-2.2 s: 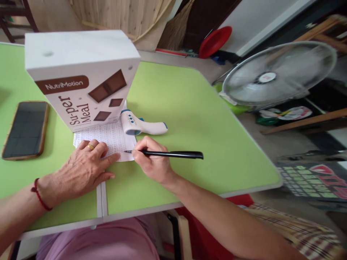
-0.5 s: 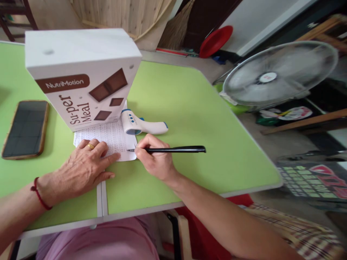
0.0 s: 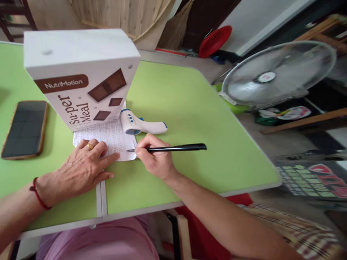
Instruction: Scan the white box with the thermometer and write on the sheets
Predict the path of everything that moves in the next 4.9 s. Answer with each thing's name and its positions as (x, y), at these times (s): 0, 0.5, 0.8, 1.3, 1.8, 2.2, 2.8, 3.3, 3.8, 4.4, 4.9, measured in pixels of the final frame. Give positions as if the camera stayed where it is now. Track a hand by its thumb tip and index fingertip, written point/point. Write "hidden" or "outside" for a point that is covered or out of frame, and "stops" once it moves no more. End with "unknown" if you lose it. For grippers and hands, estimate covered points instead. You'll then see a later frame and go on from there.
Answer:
white Super Meal box: (86, 80) (86, 80) (86, 80) (86, 80) (86, 80) (86, 80) (88, 84) (104, 94) (113, 96) (112, 94) (112, 93)
white and blue infrared thermometer: (139, 125) (139, 125) (139, 125) (139, 125) (139, 125) (139, 125) (137, 122) (137, 150) (129, 151) stops
black pen: (168, 148) (166, 149) (166, 149) (174, 160) (120, 136) (112, 142) (106, 145) stops
left hand: (111, 171)/(116, 157) (110, 170)/(116, 157) (111, 170)/(116, 157) (111, 169)/(114, 158) (111, 173)/(107, 166) (80, 138)/(71, 133) (88, 123)/(72, 103) (94, 123)/(92, 112) (99, 130)/(92, 107) (99, 129)/(93, 108) (99, 128)/(93, 111)
right hand: (139, 147)/(144, 154) (137, 148)/(143, 155) (137, 148)/(143, 155) (145, 140)/(142, 138) (132, 141)/(129, 138) (128, 138)/(127, 141) (140, 128)/(137, 115) (125, 167)/(126, 159) (117, 164)/(119, 158) (118, 164)/(122, 159) (118, 168)/(121, 162)

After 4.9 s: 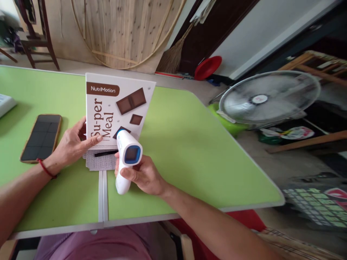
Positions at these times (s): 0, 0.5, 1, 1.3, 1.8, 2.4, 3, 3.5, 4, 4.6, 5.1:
white Super Meal box: (117, 110) (117, 110) (120, 109) (111, 103) (98, 102) (93, 102) stops
white and blue infrared thermometer: (127, 157) (127, 157) (131, 155) (147, 136) (138, 135) stops
black pen: (109, 152) (109, 152) (109, 152) (109, 152) (109, 152) (109, 152) (134, 136) (163, 160) (160, 169) stops
left hand: (105, 138)/(100, 123) (107, 137)/(99, 124) (105, 135)/(97, 124) (101, 131)/(92, 119) (92, 129)/(85, 115) (76, 127)/(55, 107) (111, 174)/(117, 165) (112, 176)/(122, 166) stops
right hand: (119, 173)/(123, 169) (118, 174)/(121, 166) (122, 174)/(124, 164) (134, 153)/(138, 141) (137, 142)/(138, 132) (135, 146)/(131, 145) (137, 147)/(138, 149) (132, 162)/(133, 161) (132, 163)/(136, 167) stops

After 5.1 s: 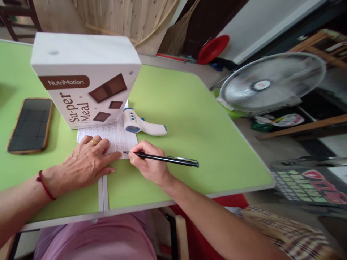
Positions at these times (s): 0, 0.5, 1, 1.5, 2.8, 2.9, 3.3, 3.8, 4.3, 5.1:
black pen: (162, 158) (163, 159) (165, 158) (164, 159) (168, 157) (168, 157) (167, 157) (170, 157) (167, 157) (182, 157)
right hand: (131, 151)/(134, 158) (131, 151)/(135, 157) (133, 151)/(136, 157) (133, 152)/(137, 158) (136, 150)/(140, 156) (135, 150)/(140, 156) (135, 150)/(140, 156) (137, 150)/(141, 156) (135, 150)/(139, 156) (144, 144)/(145, 145)

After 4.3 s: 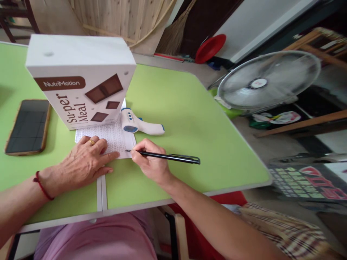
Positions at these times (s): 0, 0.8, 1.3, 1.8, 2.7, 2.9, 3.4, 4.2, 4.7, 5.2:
white Super Meal box: (85, 81) (85, 81) (85, 81) (84, 82) (93, 87) (98, 89) (102, 91) stops
white and blue infrared thermometer: (138, 124) (138, 124) (138, 124) (138, 124) (123, 137) (120, 137) (118, 140) stops
black pen: (164, 156) (177, 156) (117, 136) (103, 136) stops
left hand: (110, 166)/(118, 155) (110, 166)/(118, 156) (97, 155)/(90, 159) (90, 120)/(84, 107) (86, 115)/(82, 108) (88, 117)/(84, 109) (90, 118)/(87, 111) stops
right hand: (133, 150)/(137, 156) (142, 144)/(143, 145) (134, 138)/(134, 145) (144, 128)/(141, 118) (115, 150)/(118, 146) (111, 152)/(116, 149) (108, 154)/(112, 152) (106, 154)/(109, 151) stops

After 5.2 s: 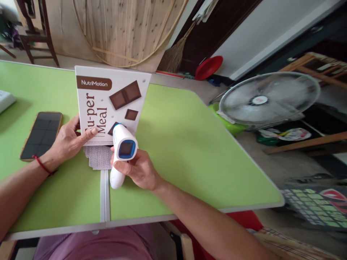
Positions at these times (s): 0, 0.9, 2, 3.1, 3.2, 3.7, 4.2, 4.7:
white Super Meal box: (111, 105) (105, 103) (96, 98) stops
white and blue infrared thermometer: (123, 151) (131, 148) (140, 137) (144, 139) stops
black pen: (110, 146) (110, 146) (110, 146) (164, 166) (167, 169) (161, 171) stops
left hand: (100, 130)/(96, 123) (95, 128)/(94, 118) (82, 124)/(55, 100) (108, 162)/(121, 163) stops
right hand: (113, 165)/(115, 159) (123, 163)/(127, 160) (147, 144)/(141, 133) (134, 160)/(135, 160) (138, 161)/(139, 162) (133, 163)/(135, 168) stops

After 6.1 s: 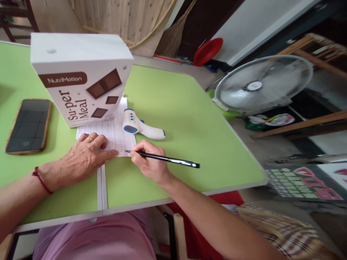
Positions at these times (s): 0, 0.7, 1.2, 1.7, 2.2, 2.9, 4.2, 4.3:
black pen: (163, 158) (162, 159) (164, 157) (165, 158) (163, 158) (166, 157) (113, 132) (113, 132)
left hand: (105, 154)/(118, 154) (105, 154)/(118, 153) (104, 154)/(118, 153) (104, 155)/(118, 153) (105, 154)/(118, 153) (103, 155)/(118, 153) (91, 120)/(85, 98) unknown
right hand: (132, 152)/(135, 158) (132, 152)/(135, 158) (134, 151)/(137, 157) (135, 151)/(138, 158) (132, 151)/(136, 156) (134, 150)/(137, 155) (138, 128)/(139, 120) (140, 131)/(141, 118)

